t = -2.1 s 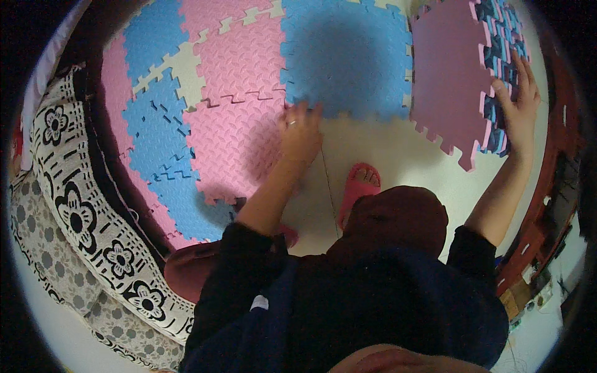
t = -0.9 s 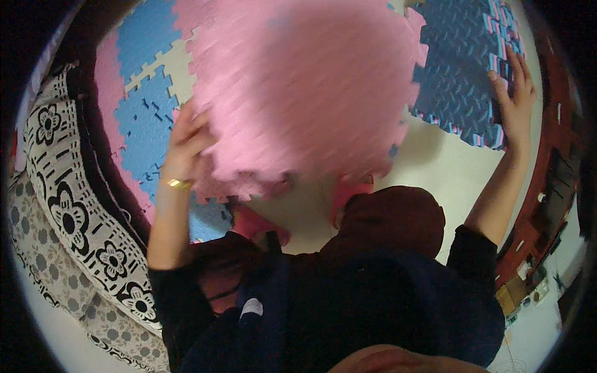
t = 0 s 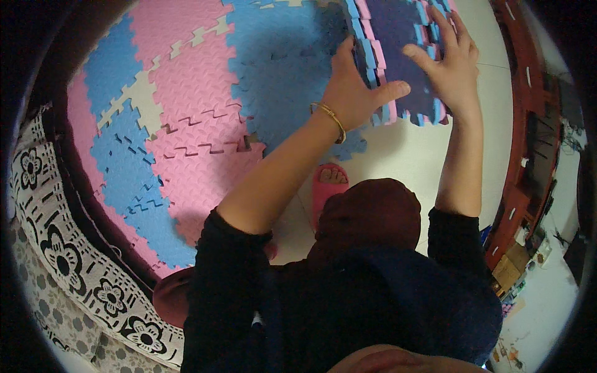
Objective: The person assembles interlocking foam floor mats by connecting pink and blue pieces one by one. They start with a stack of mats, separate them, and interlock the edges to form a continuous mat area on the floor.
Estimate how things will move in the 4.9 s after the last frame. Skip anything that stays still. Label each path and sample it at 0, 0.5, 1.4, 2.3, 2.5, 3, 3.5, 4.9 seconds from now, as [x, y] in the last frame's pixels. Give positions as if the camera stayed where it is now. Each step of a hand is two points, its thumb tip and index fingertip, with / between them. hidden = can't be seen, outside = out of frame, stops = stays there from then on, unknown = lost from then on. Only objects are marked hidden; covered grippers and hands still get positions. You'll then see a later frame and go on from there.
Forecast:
stack of foam mats: [410, 61] [426, 54] [425, 46] stops
blue foam mat: [364, 56] [326, 65] [321, 138] [328, 120] stops
blue foam mat: [285, 33] [285, 33] [285, 33] [300, 18] [296, 16] [296, 17] [300, 19] [288, 17]
left hand: [406, 96]/[358, 43] [321, 82]/[297, 39] [247, 114]/[244, 108] [280, 67]/[260, 55] [278, 73]/[258, 58] [282, 68]/[266, 57] [264, 37]/[259, 16] [154, 126]/[149, 134]
right hand: [402, 53]/[435, 13] [469, 52]/[478, 34] [383, 152]/[389, 144] [340, 39]/[357, 22] [335, 34]/[349, 18] [338, 35]/[351, 17] [339, 37]/[349, 17] [240, 65]/[238, 42]

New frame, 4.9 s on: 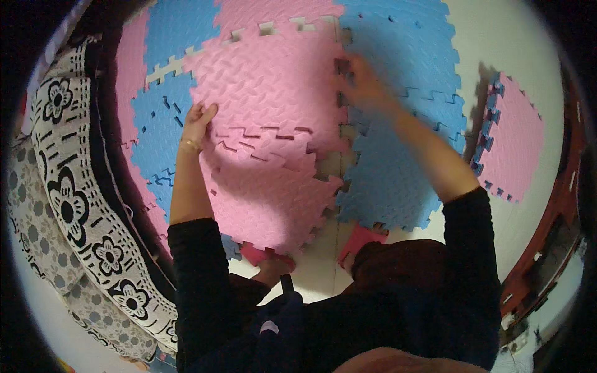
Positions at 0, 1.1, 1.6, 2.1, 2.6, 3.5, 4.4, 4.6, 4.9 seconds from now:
pink foam mat: [269, 84] [281, 59] [256, 75] stops
blue foam mat: [163, 98] [163, 98] [163, 98] [179, 102] [180, 120] [222, 105] [211, 118] [214, 121] [189, 88]
blue foam mat: [159, 145] [159, 145] [159, 145] [184, 143] [182, 155] [217, 149] [189, 141] stops
left hand: [214, 106]/[207, 112] [236, 81]/[224, 71] [160, 181]/[147, 172] [149, 163]/[150, 166] [161, 171]/[163, 172] [177, 104]/[166, 94] [180, 103]/[168, 95] [182, 102]/[170, 93] [189, 81]/[178, 69]
right hand: [333, 80]/[339, 54] [317, 91]/[312, 67] outside [170, 145]/[170, 131] [226, 132]/[237, 128] [242, 72]/[257, 69] [210, 77]/[215, 45] [217, 82]/[218, 46] [218, 86]/[219, 50]

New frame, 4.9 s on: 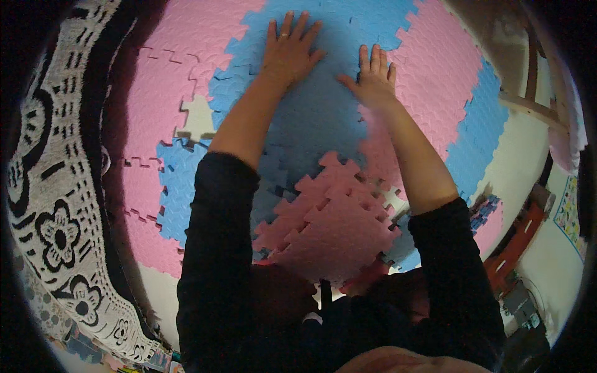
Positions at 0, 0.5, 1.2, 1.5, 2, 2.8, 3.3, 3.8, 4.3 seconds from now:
blue foam mat: [471, 149] [471, 149] [471, 149] [452, 158] [453, 152] [467, 157] stops
pink foam mat: [420, 117] [420, 117] [420, 117] [420, 117] [415, 133] [408, 133] stops
left hand: [318, 47]/[317, 21] [344, 51]/[341, 26] [346, 105]/[343, 69] [340, 104]/[338, 70] [361, 109]/[373, 86] [373, 121]/[376, 89] [379, 125]/[377, 92] [375, 129]/[370, 96] [396, 29]/[385, 10]
right hand: [337, 78]/[365, 47] [340, 83]/[360, 50] [428, 130]/[442, 121] [463, 187]/[465, 199] [458, 177]/[474, 185] [456, 87]/[474, 89] [466, 90]/[477, 91] [455, 103]/[470, 96] [455, 104]/[468, 98]

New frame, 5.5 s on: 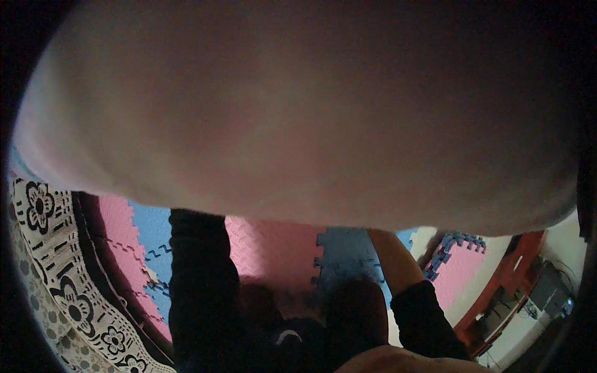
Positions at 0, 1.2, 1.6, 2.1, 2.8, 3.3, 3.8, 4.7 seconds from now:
blue foam mat: [177, 259] [177, 259] [177, 259] [187, 277] [198, 283] stops
blue foam mat: [178, 315] [178, 315] [178, 315] [197, 317] [223, 308] stops
pink foam mat: [128, 263] [128, 263] [128, 263] [128, 263] [140, 271] [142, 279] [140, 281] [141, 272]
left hand: [226, 72]/[190, 71] [300, 245]/[266, 209] [258, 276]/[252, 255] [171, 298]/[171, 291] [150, 262]/[147, 254] [167, 287]/[165, 279] [166, 286]/[162, 278] [130, 250]/[126, 252]
right hand: [347, 180]/[347, 168] [345, 161]/[355, 143] [257, 286]/[249, 275] [189, 290]/[188, 272] [217, 295]/[207, 284] stops

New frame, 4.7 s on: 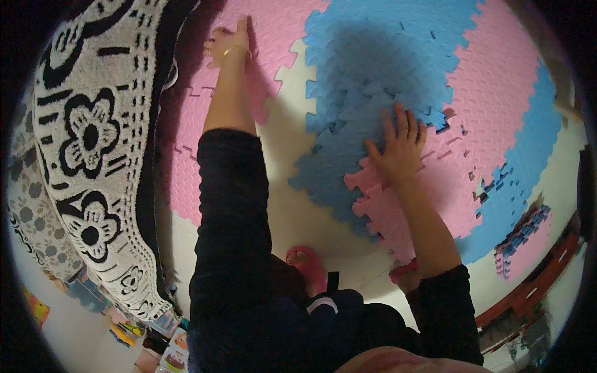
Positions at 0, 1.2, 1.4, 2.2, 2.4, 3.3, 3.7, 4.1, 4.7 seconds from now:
pink foam mat: [238, 56] [218, 124] stops
pink foam mat: [201, 121] [194, 162] [194, 163] [190, 170] [195, 169] [182, 185] [182, 207] stops
pink foam mat: [188, 182] [188, 182] [188, 182] [188, 182] [188, 182] [188, 182] [197, 211] [194, 219] [191, 224]
left hand: [250, 19]/[223, 30] [245, 141]/[232, 129] [245, 145]/[234, 133] [218, 132]/[208, 126] [229, 128]/[214, 120] [220, 119]/[192, 124] [202, 157]/[188, 154] [196, 178]/[184, 176] [189, 195]/[179, 187]
right hand: [372, 140]/[386, 111] [378, 132]/[391, 104] [378, 130]/[392, 103] [373, 132]/[387, 104] [381, 129]/[394, 101] stops

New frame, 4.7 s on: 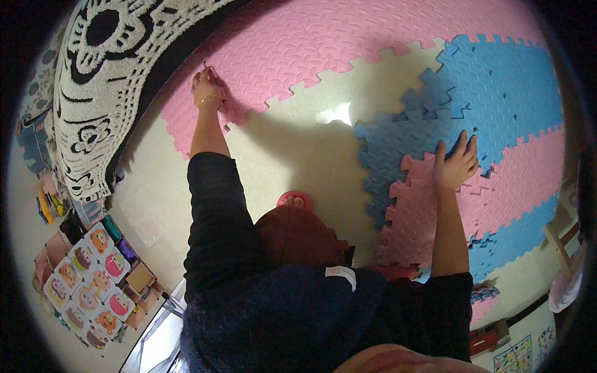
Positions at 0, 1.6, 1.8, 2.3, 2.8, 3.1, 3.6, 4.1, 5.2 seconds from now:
pink foam mat: [425, 224] [425, 224] [425, 224] [425, 224] [425, 224] [421, 234] [398, 225] [394, 224] [391, 216]
pink foam mat: [420, 175] [420, 175] [420, 175] [420, 175] [420, 175] [420, 193] [405, 186] [400, 185] [397, 182]
blue foam mat: [480, 103] [480, 103] [480, 103] [480, 103] [480, 103] [485, 123] [453, 103] [453, 101] [448, 105]
blue foam mat: [434, 104] [434, 104] [434, 104] [434, 104] [446, 126] [448, 138] [414, 113] [410, 108] [405, 116]
blue foam mat: [395, 154] [395, 154] [395, 154] [395, 154] [403, 161] [398, 168] [356, 148] stops
pink foam mat: [194, 112] [202, 109] [193, 114] [205, 123] [211, 108] stops
left hand: [213, 81]/[208, 67] [218, 80]/[213, 68] [210, 99]/[203, 103] [253, 99]/[226, 91] [412, 109]/[399, 103] [420, 130]/[417, 117] [360, 65]/[364, 49] [365, 64]/[370, 52] [445, 89]/[456, 68]
right hand: [442, 142]/[465, 131] [445, 141]/[468, 130] [445, 142]/[468, 132] [442, 147]/[464, 136] [483, 159]/[498, 164] [478, 171]/[486, 178] [435, 157]/[432, 164] [431, 155]/[428, 169] [434, 142]/[460, 128]

